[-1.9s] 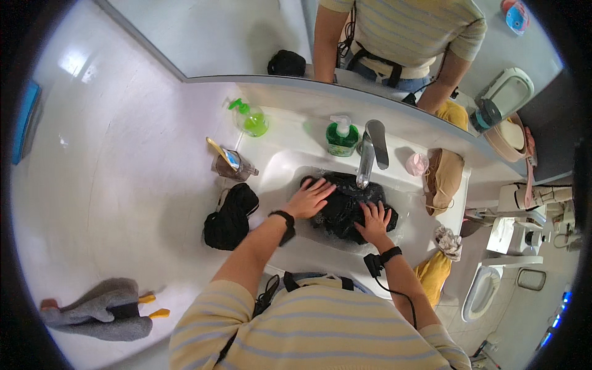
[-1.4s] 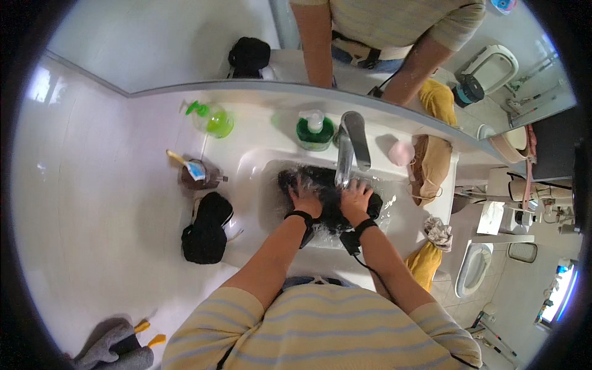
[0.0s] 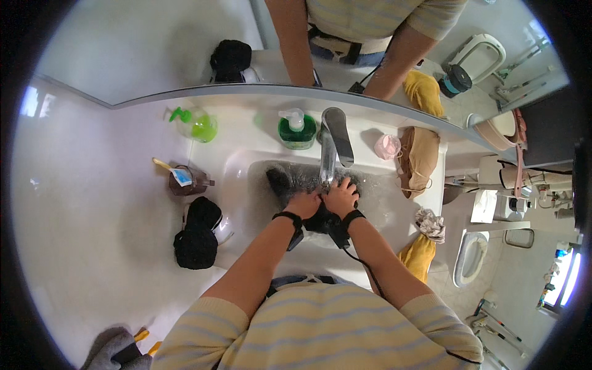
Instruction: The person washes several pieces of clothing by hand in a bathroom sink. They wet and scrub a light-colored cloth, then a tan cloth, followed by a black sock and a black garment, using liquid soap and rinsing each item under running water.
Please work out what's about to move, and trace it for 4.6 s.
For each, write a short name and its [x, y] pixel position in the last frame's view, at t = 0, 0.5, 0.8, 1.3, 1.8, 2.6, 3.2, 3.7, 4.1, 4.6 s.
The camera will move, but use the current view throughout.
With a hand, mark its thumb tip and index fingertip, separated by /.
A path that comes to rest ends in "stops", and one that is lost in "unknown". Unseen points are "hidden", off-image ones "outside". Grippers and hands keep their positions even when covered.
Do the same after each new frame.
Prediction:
left hand: [317, 201]/[318, 191] [302, 188]/[286, 179] [308, 226]/[311, 197] [312, 212]/[312, 197] [321, 201]/[310, 176] [319, 199]/[313, 185] [304, 223]/[303, 196] [308, 210]/[307, 187] [306, 195]/[296, 166] [309, 216]/[305, 199]
right hand: [324, 196]/[335, 185] [324, 228]/[322, 208] [330, 209]/[347, 186] [325, 196]/[328, 183] [324, 243]/[323, 226] [333, 197]/[333, 187] [323, 215]/[343, 189] [326, 206]/[328, 187] [331, 221]/[321, 213] [317, 210]/[328, 189]

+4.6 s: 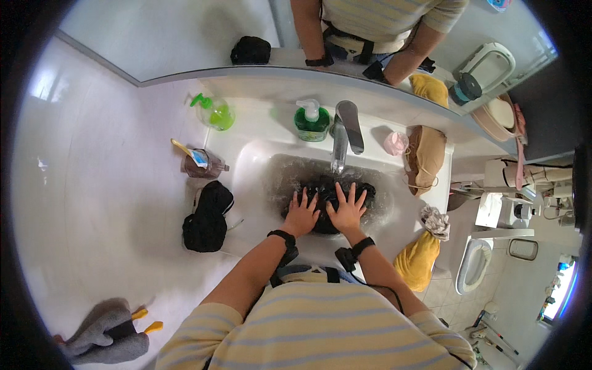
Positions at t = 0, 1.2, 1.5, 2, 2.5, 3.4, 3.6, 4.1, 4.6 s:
wet black garment: [327, 202] [330, 201] [331, 201] [333, 201] [343, 209] [321, 194] stops
left hand: [318, 210]/[315, 193] [321, 212]/[319, 190] [323, 203]/[323, 183] [307, 197]/[302, 174] [305, 217]/[299, 199] [282, 213]/[294, 183] [288, 222]/[292, 185] [303, 210]/[307, 196] [284, 211]/[276, 200]
right hand: [327, 205]/[339, 184] [331, 225]/[339, 190] [326, 209]/[339, 189] [343, 223]/[347, 203] [386, 205]/[388, 197] [324, 224]/[331, 193] [324, 221]/[330, 191] [311, 226]/[316, 192] [354, 198]/[360, 194]

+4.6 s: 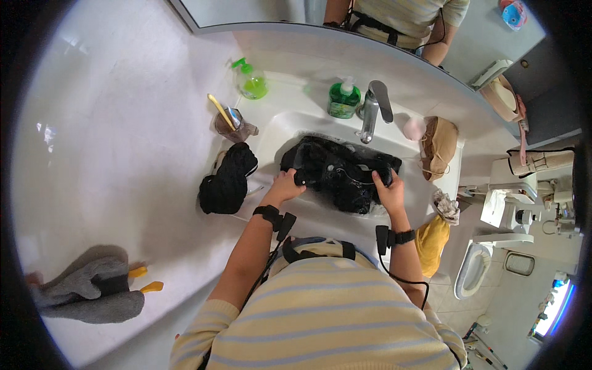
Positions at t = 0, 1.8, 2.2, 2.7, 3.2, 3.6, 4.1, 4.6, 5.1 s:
wet black garment: [339, 172] [349, 173] [359, 179] [358, 174] [355, 174] [374, 136] [381, 72] [389, 161] [351, 169]
left hand: [302, 186]/[294, 175] [337, 166]/[345, 153] [364, 158]/[367, 140] [345, 184]/[333, 140] [355, 211]/[350, 177] [357, 206]/[345, 154] [382, 178]/[352, 136] [316, 150]/[310, 137] [331, 133]/[343, 116]
right hand: [374, 172]/[379, 171] [349, 180]/[355, 158] [362, 175]/[396, 146] [362, 163]/[374, 151] [361, 174]/[371, 166] [403, 129]/[415, 116] [449, 34]/[440, 17] [452, 151]/[459, 139] [386, 179]/[381, 183]

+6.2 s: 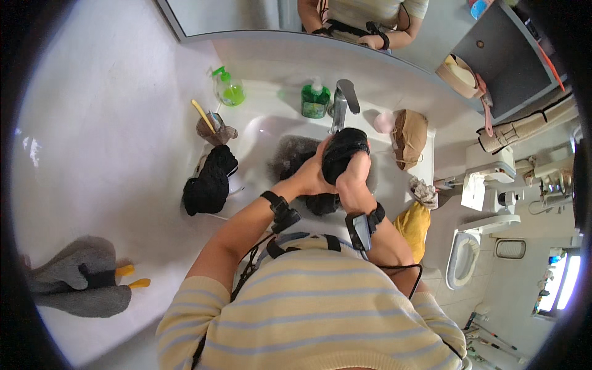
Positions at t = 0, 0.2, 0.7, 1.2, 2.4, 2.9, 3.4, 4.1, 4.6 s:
wet black garment: [335, 168] [334, 173] [338, 188] [326, 187] [323, 159] [320, 149] [318, 136] [337, 106] [312, 123]
left hand: [344, 191]/[331, 135] [345, 178]/[340, 157] [345, 190]/[350, 182] [340, 192]/[336, 179] [332, 156]/[338, 143] [332, 159]/[331, 116] [341, 129]/[333, 126] [356, 149]/[363, 125] [340, 139]/[336, 118]
right hand: [350, 142]/[357, 131] [346, 157]/[357, 132] [362, 163]/[338, 150] [361, 183]/[363, 176] [319, 171]/[325, 144] [328, 168]/[324, 139] [331, 184]/[369, 146] [344, 159]/[349, 133] [335, 158]/[348, 122]

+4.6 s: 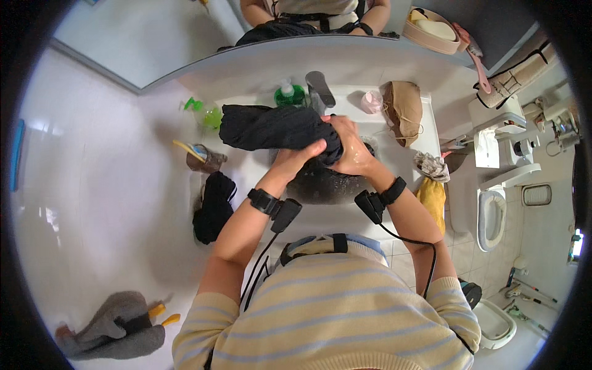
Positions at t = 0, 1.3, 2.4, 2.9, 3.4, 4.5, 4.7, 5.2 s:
wet black garment: [289, 131] [300, 162] [291, 155] [296, 159] [281, 155] [285, 150] [289, 149] [294, 150]
left hand: [320, 141]/[314, 117] [340, 174]/[333, 129] [318, 169]/[314, 150] [316, 179]/[314, 152] [309, 144]/[309, 137] [321, 139]/[320, 135] [324, 140]/[322, 135] [322, 162]/[324, 152]
right hand: [323, 159]/[325, 119] [321, 172]/[325, 143] [320, 175]/[320, 156] [335, 181]/[322, 163] [316, 189]/[344, 132] [320, 179]/[345, 141] [310, 174]/[345, 132] [317, 178]/[317, 157]

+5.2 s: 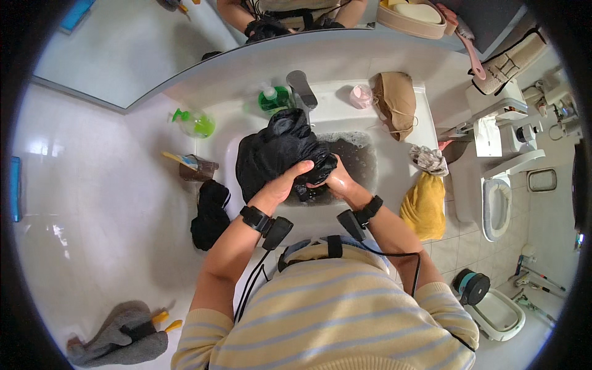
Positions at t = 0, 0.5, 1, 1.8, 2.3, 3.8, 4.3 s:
wet black garment: [281, 153] [285, 149] [266, 143] [272, 149] [284, 157] [217, 93] [218, 116]
left hand: [309, 163]/[312, 152] [321, 165]/[320, 139] [299, 138]/[297, 131] [303, 164]/[304, 153] [289, 185]/[287, 172] [199, 125]/[205, 121] [218, 125]/[230, 126]
right hand: [307, 179]/[306, 158] [316, 184]/[308, 161] [302, 181]/[332, 134] [305, 190]/[302, 167] [311, 205]/[305, 188] [227, 106]/[250, 76] [246, 113]/[245, 87]

